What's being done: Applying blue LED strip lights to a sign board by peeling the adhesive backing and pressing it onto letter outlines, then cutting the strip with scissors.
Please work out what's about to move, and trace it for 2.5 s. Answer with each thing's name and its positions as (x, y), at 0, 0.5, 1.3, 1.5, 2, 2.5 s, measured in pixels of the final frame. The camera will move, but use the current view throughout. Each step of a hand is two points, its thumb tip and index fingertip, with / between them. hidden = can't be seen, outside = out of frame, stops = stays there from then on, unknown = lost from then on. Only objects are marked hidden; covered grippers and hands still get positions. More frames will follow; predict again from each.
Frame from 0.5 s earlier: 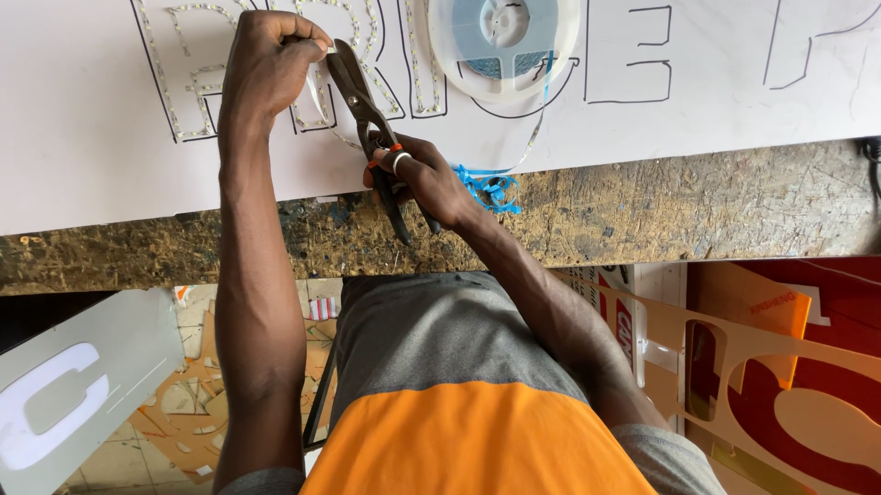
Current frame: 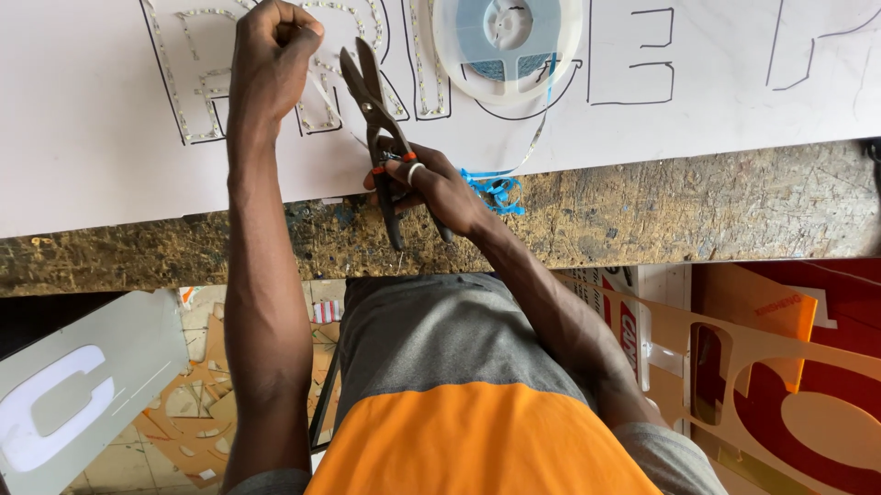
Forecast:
metal snips with black handles: (384, 132) (501, 108) (620, 3) stops
white LED strip: (325, 102) (350, 131) (360, 231) (401, 227) (573, 175) (632, 142)
white reel of blue LED strip: (507, 30) (507, 30) (507, 30) (507, 30) (507, 30) (530, 45)
tangle of blue backing tape: (493, 193) (493, 193) (493, 193) (493, 193) (493, 193) (624, 165)
left hand: (319, 36)/(321, 33) (338, 63)/(299, 24) (337, 143)/(336, 131) (381, 139)/(370, 117) (556, 196)/(557, 151) (559, 87)/(485, 41)
right hand: (393, 163)/(377, 170) (483, 165)/(472, 139) (454, 76)/(465, 26) (375, 151)/(368, 129) (659, 138)/(664, 128) (752, 151)/(762, 100)

